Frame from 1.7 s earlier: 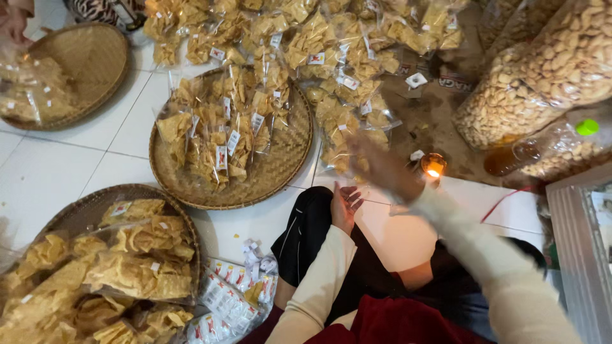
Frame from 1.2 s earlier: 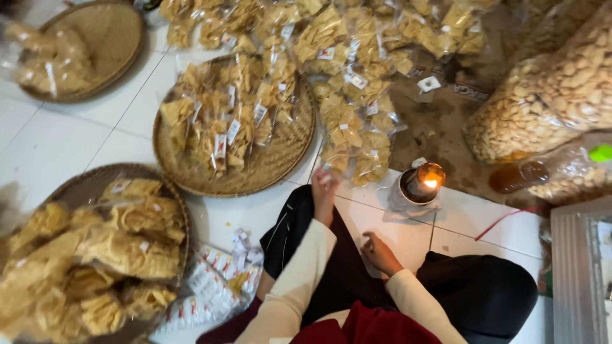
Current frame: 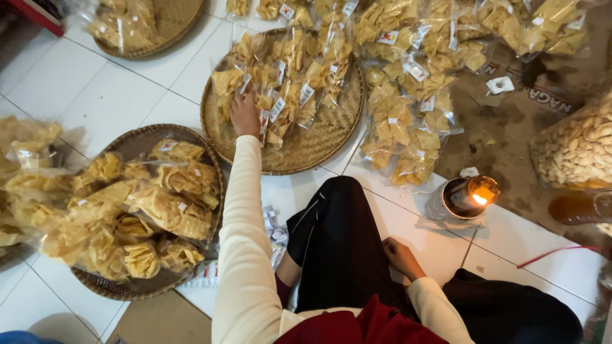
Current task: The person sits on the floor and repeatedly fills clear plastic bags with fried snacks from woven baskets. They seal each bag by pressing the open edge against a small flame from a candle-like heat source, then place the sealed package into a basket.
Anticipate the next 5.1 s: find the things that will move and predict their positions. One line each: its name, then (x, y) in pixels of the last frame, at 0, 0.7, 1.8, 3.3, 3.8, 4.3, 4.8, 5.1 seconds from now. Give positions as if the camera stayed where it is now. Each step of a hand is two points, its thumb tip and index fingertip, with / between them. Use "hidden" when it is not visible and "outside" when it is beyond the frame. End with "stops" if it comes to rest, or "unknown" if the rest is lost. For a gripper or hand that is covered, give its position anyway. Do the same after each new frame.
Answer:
clear plastic bag of fried chips: (252, 107) (268, 101) (538, 240) (520, 261) (493, 260) (476, 274) (482, 292) (491, 301)
left hand: (257, 107)/(252, 90) (255, 94)/(254, 94) (464, 260)/(472, 182) (472, 293)/(484, 218) (456, 280)/(468, 241) (451, 286)/(460, 256) (452, 296)/(460, 271) (456, 303)/(464, 276)
right hand: (381, 245)/(380, 243) (383, 244)/(383, 242) (458, 268)/(496, 230) (455, 273)/(485, 236) (463, 281)/(481, 251) (460, 286)/(459, 270) (533, 279)/(533, 268) (516, 279)/(519, 271)

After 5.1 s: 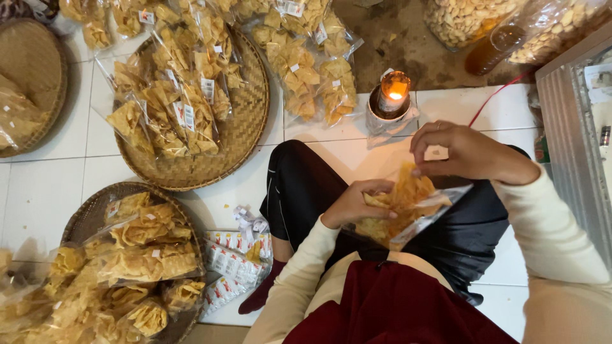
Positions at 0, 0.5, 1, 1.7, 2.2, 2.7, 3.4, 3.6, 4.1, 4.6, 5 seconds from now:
clear plastic bag of fried chips: (402, 208) (399, 207) (394, 207) (394, 200) (393, 203) (397, 204) (385, 202) stops
left hand: (392, 217)/(394, 188) (396, 216)/(402, 187) (389, 210)/(394, 189) (383, 215)/(388, 177) (386, 212)/(386, 177) (392, 203)/(394, 184) (379, 192)/(377, 171) (371, 165)/(378, 156) (367, 174)/(377, 169) (388, 175)/(389, 167) (388, 177)/(389, 168)
right hand: (418, 175)/(420, 166) (405, 181)/(409, 176) (417, 185)/(413, 184) (433, 145)/(435, 140) (408, 181)/(407, 178) (421, 184)/(431, 175) (411, 182)/(392, 164) (421, 173)/(389, 166) (421, 173)/(403, 168) (423, 188)/(416, 186) (403, 179)/(403, 166)

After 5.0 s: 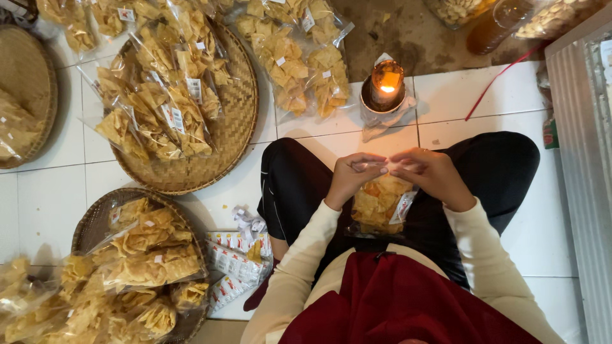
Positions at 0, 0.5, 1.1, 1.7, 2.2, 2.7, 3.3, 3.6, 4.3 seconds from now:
clear plastic bag of fried chips: (382, 201) (379, 178) (382, 132) (382, 126) (379, 128) (377, 128) stops
left hand: (382, 170)/(383, 160) (376, 138)/(377, 135) (379, 107)/(376, 105) (372, 105)/(373, 101) (368, 106)/(368, 104) (367, 107)/(365, 104) (365, 107)/(362, 105) (363, 109)/(360, 106) (360, 110)/(357, 107)
right hand: (396, 173)/(396, 159) (392, 137)/(388, 135) (394, 108)/(397, 104) (396, 101)/(396, 94) (394, 103)/(397, 101) (390, 102)/(396, 101) stops

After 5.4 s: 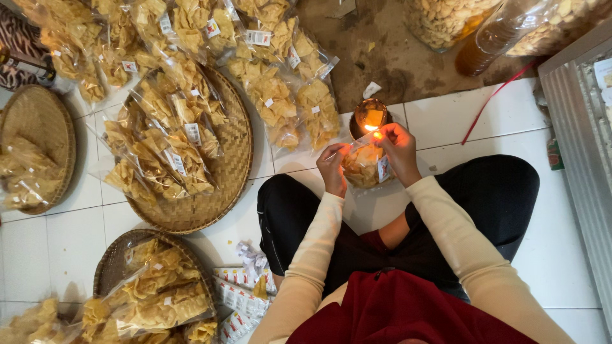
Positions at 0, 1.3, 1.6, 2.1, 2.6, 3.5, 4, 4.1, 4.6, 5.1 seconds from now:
clear plastic bag of fried chips: (364, 164) (364, 168) (366, 167) (379, 169) (383, 162) (388, 154) (389, 152) (391, 152) (394, 150) (396, 149)
left hand: (345, 148)/(344, 145) (338, 151)/(337, 149) (341, 151)/(339, 149) (366, 149)/(364, 147) (365, 143)/(361, 144) (364, 138)/(363, 136) stops
right hand: (378, 139)/(380, 135) (372, 141)/(375, 137) (381, 135)/(385, 126) (403, 147)/(405, 144) (400, 135)/(398, 136) (404, 121)/(401, 124) (410, 118)/(406, 122) (411, 118)/(407, 121) (420, 115)/(414, 120) (422, 113)/(417, 121)

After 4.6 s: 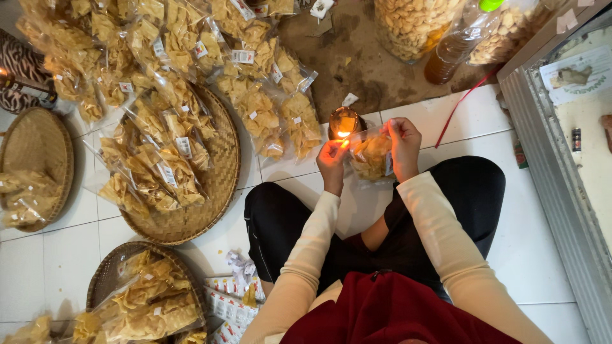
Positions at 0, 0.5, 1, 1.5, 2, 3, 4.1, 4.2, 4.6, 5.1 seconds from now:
clear plastic bag of fried chips: (371, 155) (373, 154) (373, 153) (375, 152) (376, 154) (372, 171) (333, 194) (329, 195) (316, 196) (294, 186)
left hand: (346, 145)/(344, 145) (346, 144)/(345, 144) (343, 144)/(344, 142) (344, 143)/(345, 142) (344, 143)/(346, 143) (358, 171)/(357, 168) (311, 189)/(310, 189) (304, 189)/(304, 188) (305, 199)/(302, 186) (281, 180)/(277, 173)
right hand: (392, 121)/(387, 126) (394, 119)/(389, 126) (397, 118)/(392, 126) (400, 118)/(394, 126) (404, 119)/(399, 126) (373, 171)/(376, 156) (353, 199)/(351, 180) (348, 201)/(346, 186) (343, 187)/(340, 187) (339, 185)/(332, 178)

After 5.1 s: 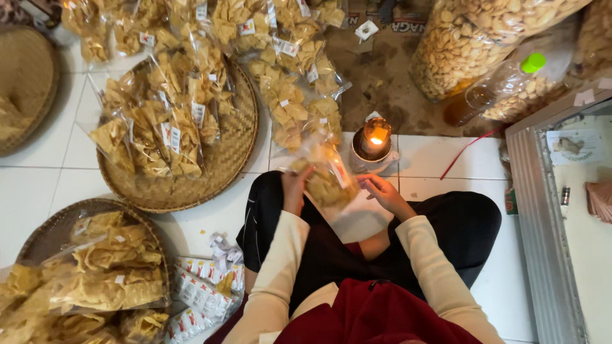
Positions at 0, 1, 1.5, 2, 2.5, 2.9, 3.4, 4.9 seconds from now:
clear plastic bag of fried chips: (326, 174) (315, 79) stops
round woven bamboo tray: (178, 132) (177, 129) (179, 139) (183, 136) (185, 137) (183, 139) (191, 142) (175, 167)
clear plastic bag of fried chips: (212, 74) (212, 74) (212, 74) (212, 74) (212, 74) (212, 74) (212, 74) (297, 144)
left hand: (311, 166)/(307, 160) (264, 138)/(248, 127) (251, 162)/(248, 150) (232, 196)/(233, 186) (214, 196)/(213, 194) (259, 158)/(253, 149) (250, 189)/(246, 182) (242, 132)/(243, 130)
right hand: (368, 182)/(360, 177) (354, 212)/(353, 202) (356, 212)/(357, 203) (357, 210)/(358, 201) (356, 209)/(357, 202) (360, 207)/(363, 204) (360, 207)/(362, 202) (361, 199)/(373, 163)

